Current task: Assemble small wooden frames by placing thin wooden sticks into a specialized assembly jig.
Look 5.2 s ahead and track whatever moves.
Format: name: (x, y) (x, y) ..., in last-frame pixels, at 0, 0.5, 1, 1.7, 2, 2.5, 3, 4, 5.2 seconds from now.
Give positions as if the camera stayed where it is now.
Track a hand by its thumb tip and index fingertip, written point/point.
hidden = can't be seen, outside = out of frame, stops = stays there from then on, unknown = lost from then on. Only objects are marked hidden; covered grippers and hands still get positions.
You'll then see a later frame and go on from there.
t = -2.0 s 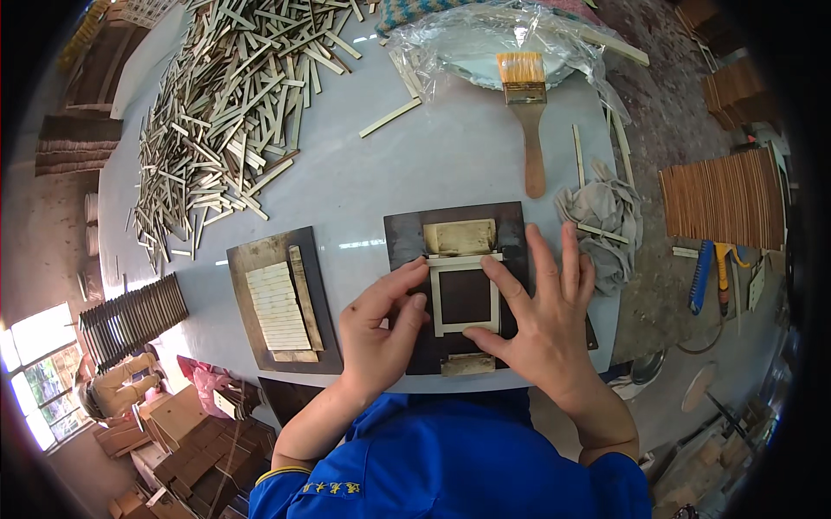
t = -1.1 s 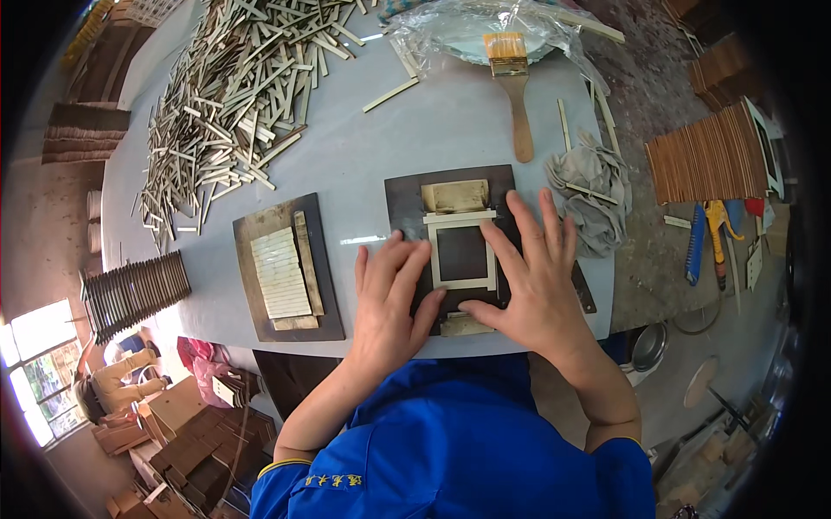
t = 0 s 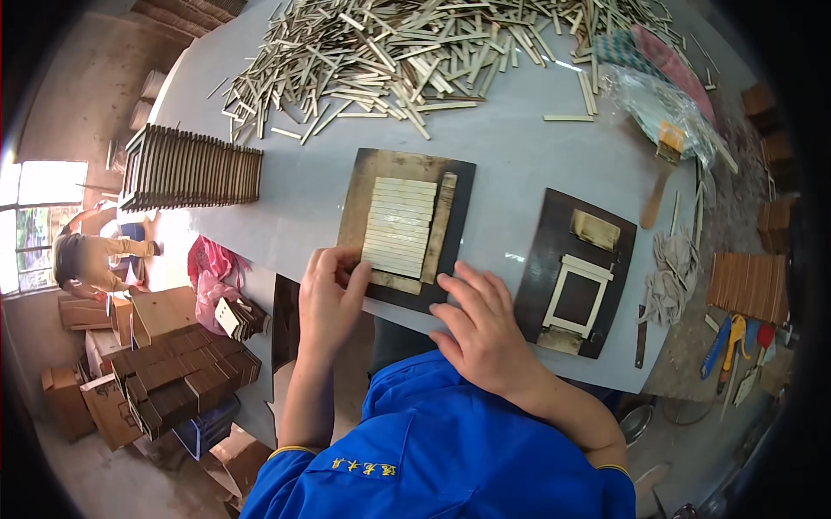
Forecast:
thin wooden stick: (391, 270) (393, 273) (453, 293) (555, 325) (565, 324) (560, 325) (556, 324) (562, 325) (574, 321)
left hand: (363, 268)/(353, 258) (369, 263)/(366, 260) (429, 315)/(437, 296) (512, 339)/(518, 333) (522, 320)/(532, 314) (520, 323)/(532, 315) (519, 321)/(532, 311) (527, 345)/(544, 313) (550, 270)/(538, 276)
right hand: (438, 331)/(438, 308) (419, 334)/(414, 304) (464, 342)/(479, 295) (565, 323)/(589, 281) (573, 344)/(589, 316) (546, 349)/(559, 324) (542, 348)/(556, 321) (542, 351)/(564, 324) (713, 331)/(746, 312)

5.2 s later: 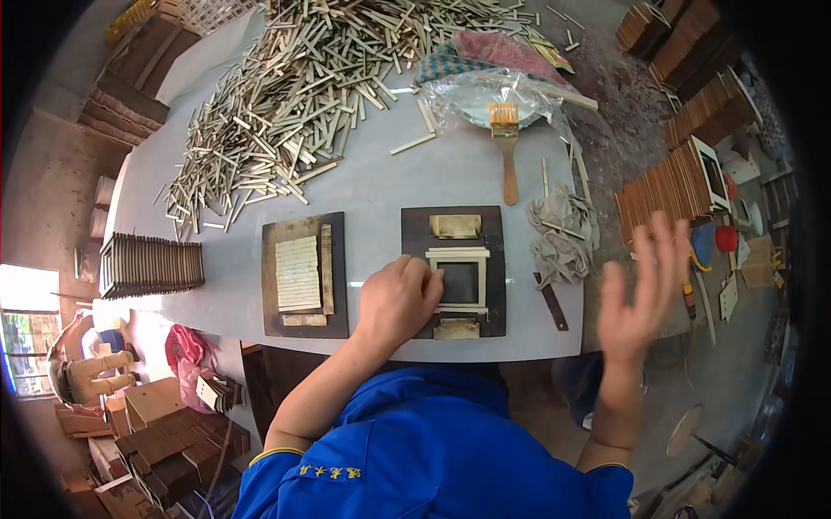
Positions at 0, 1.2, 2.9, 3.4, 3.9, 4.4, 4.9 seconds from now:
left hand: (433, 275)/(422, 283) (419, 269)/(408, 280) (452, 348)/(439, 288) unknown
right hand: (612, 262)/(638, 224) (607, 232)/(609, 211) (464, 316)/(474, 289) (470, 295)/(475, 277) (461, 262)/(468, 265) (459, 254)/(469, 261) (476, 261)/(487, 266)

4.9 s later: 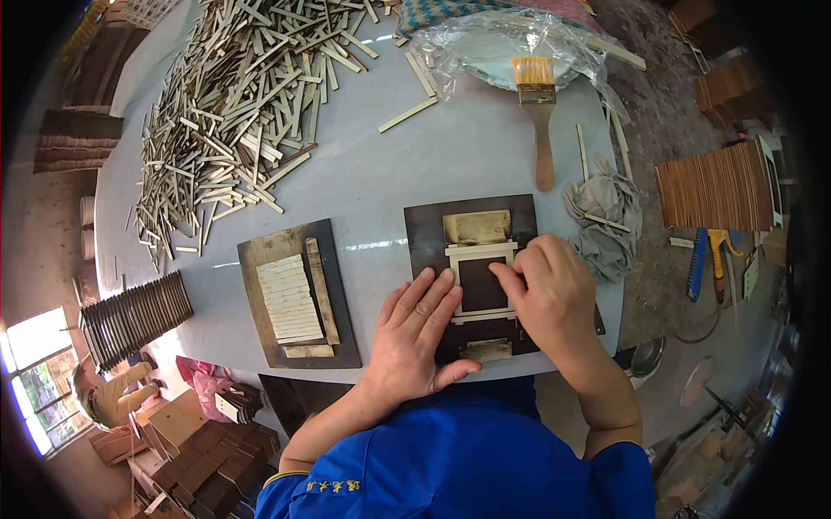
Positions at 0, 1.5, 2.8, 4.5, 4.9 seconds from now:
rectangular wooden frame: (482, 282) (480, 280) (324, 286) (107, 305) (100, 318)
thin wooden stick: (482, 248) (478, 247) (301, 260) (92, 290) (86, 305)
thin wooden stick: (484, 315) (486, 313) (342, 325) (116, 327) (109, 340)
rectangular wooden frame: (771, 180) (771, 180) (758, 154) hidden (743, 114)
left hand: (486, 365)/(459, 289) (449, 278)/(434, 286) (288, 295)/(281, 313) (94, 319)/(99, 323) (111, 353)/(104, 332)
right hand: (502, 261)/(518, 272) (496, 255)/(515, 271) (740, 169)/(744, 157) unknown

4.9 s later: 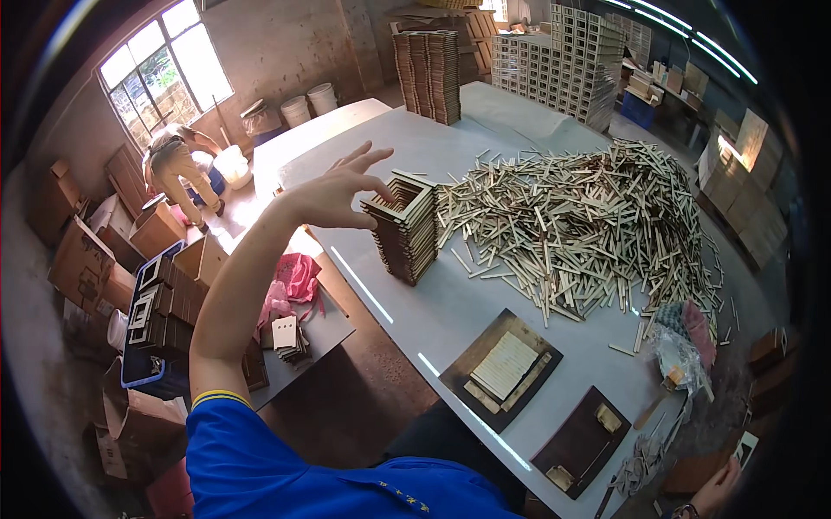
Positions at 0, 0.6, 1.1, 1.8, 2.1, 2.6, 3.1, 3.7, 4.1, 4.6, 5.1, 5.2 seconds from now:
rectangular wooden frame: (744, 449) (731, 451) (610, 439) (592, 436) (588, 442) (585, 442) (592, 441) stops
thin wooden stick: (523, 343) (523, 343) (523, 343) (516, 345) (515, 342) (561, 400) (577, 453) (580, 451) (598, 434) (597, 427) stops
left hand: (372, 215)/(385, 202) (366, 225)/(386, 212) (445, 309)/(463, 296) (493, 336)/(495, 332) (488, 336)/(491, 331) (528, 392)/(541, 385) (550, 452)/(562, 445) (556, 448)/(566, 441) (569, 430)/(578, 426) (570, 421)/(579, 416) (558, 433)/(574, 416) (559, 435)/(575, 417)
right hand: (721, 466)/(737, 455) (716, 459)/(720, 450) (593, 468)/(596, 456) (564, 454)/(572, 442) (576, 464)/(583, 454) (562, 471)/(571, 465) (566, 468)/(575, 464) (565, 469)/(576, 464) (566, 467)/(600, 446) (561, 470)/(595, 436) stops

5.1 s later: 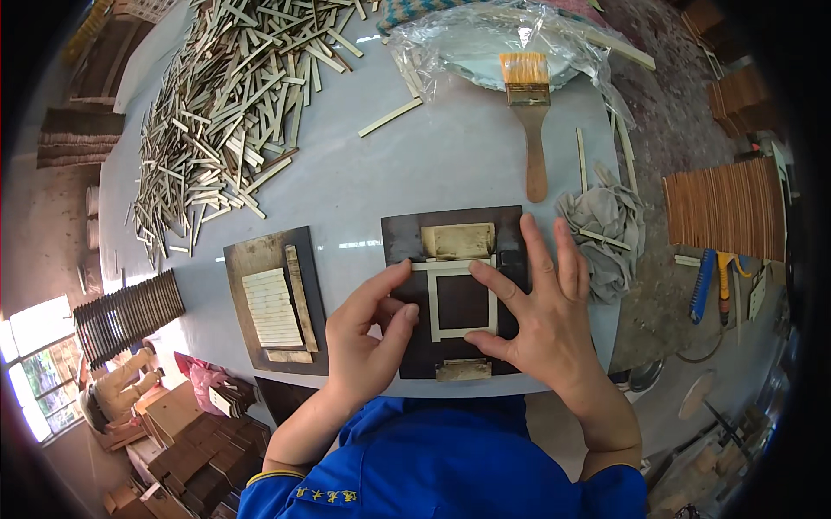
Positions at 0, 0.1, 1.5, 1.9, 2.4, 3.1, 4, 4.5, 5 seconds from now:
rectangular wooden frame: (462, 301) (462, 301) (463, 301) (461, 322) stops
thin wooden stick: (453, 265) (453, 264) (461, 266) (459, 287) stops
thin wooden stick: (282, 344) (282, 344) (282, 344) (282, 344) (282, 344) (294, 350) (442, 358) (463, 347) (462, 345)
left hand: (410, 313)/(409, 275) (412, 317)/(410, 277) (437, 348)/(438, 308) (401, 352)/(399, 329) (273, 343)/(265, 336) (270, 352)/(278, 339) (416, 378)/(421, 370) (424, 349)/(430, 341) (425, 349)/(432, 341)
right hand: (477, 330)/(477, 264) (476, 330)/(480, 263) (476, 357)/(489, 316) (469, 356)/(482, 337) (351, 386)/(336, 369) (343, 389)/(324, 370) (451, 357)/(460, 310) (488, 364)/(487, 343) (468, 366)/(470, 340)

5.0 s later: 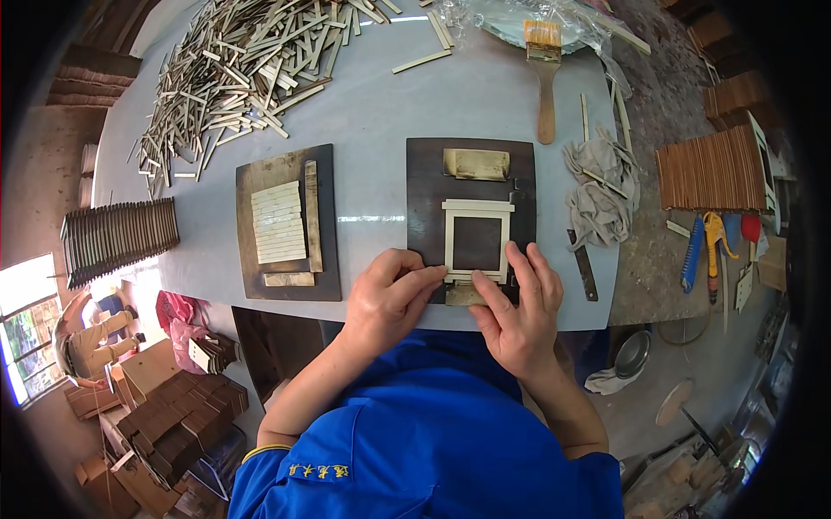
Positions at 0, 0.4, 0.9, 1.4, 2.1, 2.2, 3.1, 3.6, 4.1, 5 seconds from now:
rectangular wooden frame: (476, 240) (476, 240) (476, 240) (476, 240) (477, 241) (476, 240) (456, 213) (445, 217) (453, 233) (495, 247)
thin wooden stick: (478, 205) (478, 205) (478, 205) (478, 205) (479, 204) (478, 204) (454, 179) (443, 186) (454, 205) (507, 217)
thin wooden stick: (470, 276) (469, 276) (470, 277) (473, 277) (474, 275) (474, 274) (457, 242) (448, 240) (461, 251) (496, 269)
rectangular wooden frame: (762, 161) (762, 161) (762, 161) (762, 161) (762, 161) (762, 161) (762, 161) (760, 139) (758, 138) (521, 253)
left hand: (432, 282)/(441, 271) (429, 285)/(439, 271) (424, 313)/(435, 278) (450, 307)/(457, 267) (445, 244)/(426, 232) (449, 236)/(426, 233) (434, 210)/(424, 234) (424, 216)/(414, 239) (428, 223)/(405, 237) (475, 233)/(447, 244)
right hand: (473, 304)/(477, 274) (468, 303)/(473, 272) (474, 303)/(484, 272) (472, 309)/(490, 270) (488, 306)/(515, 259) (499, 302)/(526, 258) unknown

